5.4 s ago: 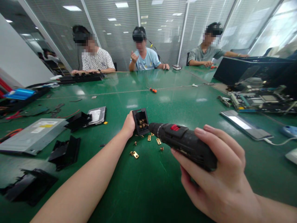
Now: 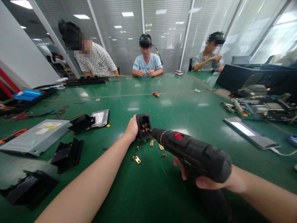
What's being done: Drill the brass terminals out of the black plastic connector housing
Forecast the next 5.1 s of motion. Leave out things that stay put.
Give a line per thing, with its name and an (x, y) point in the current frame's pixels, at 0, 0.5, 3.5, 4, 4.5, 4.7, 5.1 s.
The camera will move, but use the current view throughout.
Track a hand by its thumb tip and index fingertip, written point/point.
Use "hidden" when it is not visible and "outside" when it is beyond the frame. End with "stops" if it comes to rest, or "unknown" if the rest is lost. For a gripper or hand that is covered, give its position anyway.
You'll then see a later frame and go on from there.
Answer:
black cordless drill: (197, 156) (196, 153) (192, 158) stops
right hand: (195, 189)/(174, 144) (191, 176)/(176, 147) (176, 172)/(169, 140) (176, 177)/(166, 138) (174, 178)/(165, 139) (174, 174)/(167, 138) (175, 177)/(166, 137)

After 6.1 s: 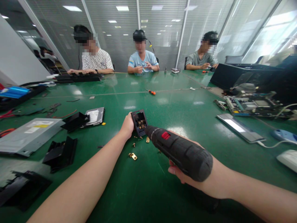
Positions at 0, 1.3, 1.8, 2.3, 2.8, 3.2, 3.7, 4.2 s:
right hand: (168, 171)/(163, 133) (172, 185)/(177, 180) (171, 189)/(173, 185) unknown

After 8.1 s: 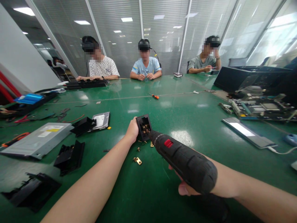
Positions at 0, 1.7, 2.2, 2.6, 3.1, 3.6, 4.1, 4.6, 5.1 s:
black cordless drill: (187, 162) hidden (197, 154) (198, 155) (194, 156) (192, 155) (192, 156) (195, 157) (196, 156)

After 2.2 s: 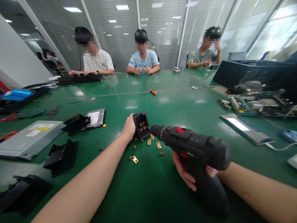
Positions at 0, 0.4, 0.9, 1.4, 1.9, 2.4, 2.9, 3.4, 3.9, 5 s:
black cordless drill: (196, 154) (197, 155) (192, 156) (190, 155) (190, 155) (194, 157) stops
right hand: (214, 178)/(181, 170) (218, 183)/(181, 172) (212, 181)/(178, 172) (206, 180)/(179, 174) (205, 181)/(177, 174) (211, 183)/(179, 173) (210, 183)/(179, 174) (210, 185)/(179, 174) (209, 183)/(179, 175) (209, 181)/(177, 174)

